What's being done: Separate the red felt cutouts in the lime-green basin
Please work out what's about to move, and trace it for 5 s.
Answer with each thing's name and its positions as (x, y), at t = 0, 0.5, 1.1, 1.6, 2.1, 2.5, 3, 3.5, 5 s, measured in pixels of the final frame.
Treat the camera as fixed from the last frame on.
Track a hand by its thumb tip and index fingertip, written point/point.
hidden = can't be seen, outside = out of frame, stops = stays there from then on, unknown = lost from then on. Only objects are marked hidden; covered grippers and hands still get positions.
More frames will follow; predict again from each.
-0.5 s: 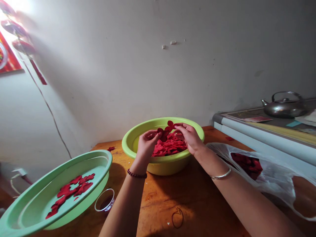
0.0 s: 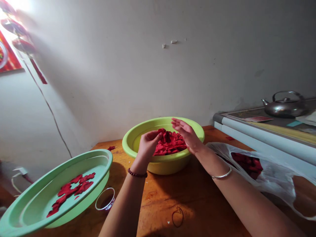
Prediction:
stack of red felt cutouts: (162, 134) (159, 132) (166, 133) (166, 133) (166, 134) (167, 132) (170, 129) (160, 132) (160, 132)
left hand: (166, 132)/(165, 132) (161, 130)/(161, 130) (166, 135)/(165, 136) (165, 135)/(166, 131) (166, 133)/(165, 136) (166, 136)/(167, 134) (163, 131)/(158, 127) (161, 131)/(161, 132) (159, 131)/(156, 128)
right hand: (171, 126)/(170, 120) (167, 136)/(166, 131) (166, 136)/(165, 131) (165, 135)/(166, 131) (165, 135)/(170, 130) (164, 136)/(168, 130) (167, 131)/(168, 126) (166, 132)/(166, 126) unknown

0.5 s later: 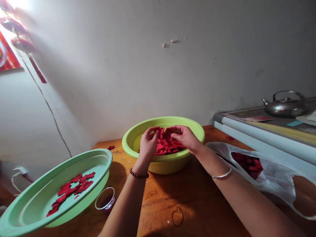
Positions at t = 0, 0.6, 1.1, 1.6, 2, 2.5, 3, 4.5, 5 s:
stack of red felt cutouts: (159, 132) (166, 133) (166, 132) (166, 133) (167, 131) (170, 128) (160, 131) stops
left hand: (161, 130)/(161, 130) (166, 134)/(165, 136) (165, 135)/(166, 130) (167, 133)/(165, 136) (166, 136)/(167, 133) (163, 130)/(158, 127) (161, 130)/(161, 132) (159, 131)/(156, 128) (159, 131)/(153, 127)

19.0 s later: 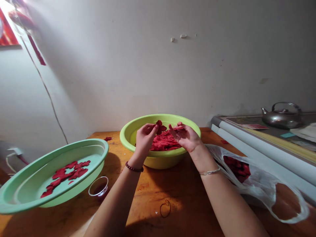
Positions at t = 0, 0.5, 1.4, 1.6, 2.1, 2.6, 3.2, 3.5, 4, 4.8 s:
stack of red felt cutouts: (160, 126) (164, 132) (167, 128) (166, 129) (167, 128) (170, 126) (163, 127) (156, 131) (162, 132) (164, 129)
left hand: (160, 125)/(159, 128) (167, 133)/(162, 132) (158, 127)/(157, 123) (159, 126)/(160, 126) (166, 130)/(165, 133) (158, 126)/(155, 132) (160, 125)/(160, 127) (156, 132)/(158, 123) (167, 132)/(158, 129) (165, 130)/(161, 131)
right hand: (174, 124)/(180, 124) (166, 130)/(163, 125) (166, 126)/(169, 124) (166, 127)/(172, 126) (166, 128)/(176, 129) (168, 125)/(175, 127) (166, 125)/(171, 123) (163, 130)/(165, 124) (163, 130)/(162, 130) (163, 130)/(163, 128)

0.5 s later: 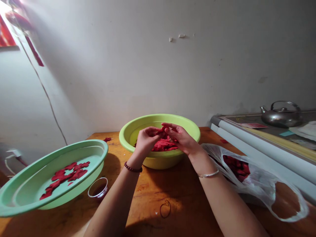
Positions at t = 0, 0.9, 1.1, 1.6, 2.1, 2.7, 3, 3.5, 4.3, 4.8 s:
stack of red felt cutouts: (163, 132) (166, 128) (165, 129) (167, 129) (169, 126) (162, 127) (155, 132) (161, 132) (163, 129) (161, 129)
left hand: (166, 133)/(161, 132) (157, 127)/(156, 124) (158, 126)/(160, 127) (165, 130)/(164, 133) (157, 126)/(154, 132) (159, 126)/(159, 127) (155, 132)/(158, 123) (166, 132)/(157, 129) (164, 130)/(160, 131) (163, 128)/(158, 131)
right hand: (165, 131)/(162, 125) (165, 126)/(168, 124) (165, 127)/(172, 126) (165, 128)/(175, 129) (167, 125)/(174, 127) (166, 125)/(171, 123) (163, 130)/(165, 124) (162, 130)/(162, 130) (162, 130)/(162, 128) (165, 126)/(165, 126)

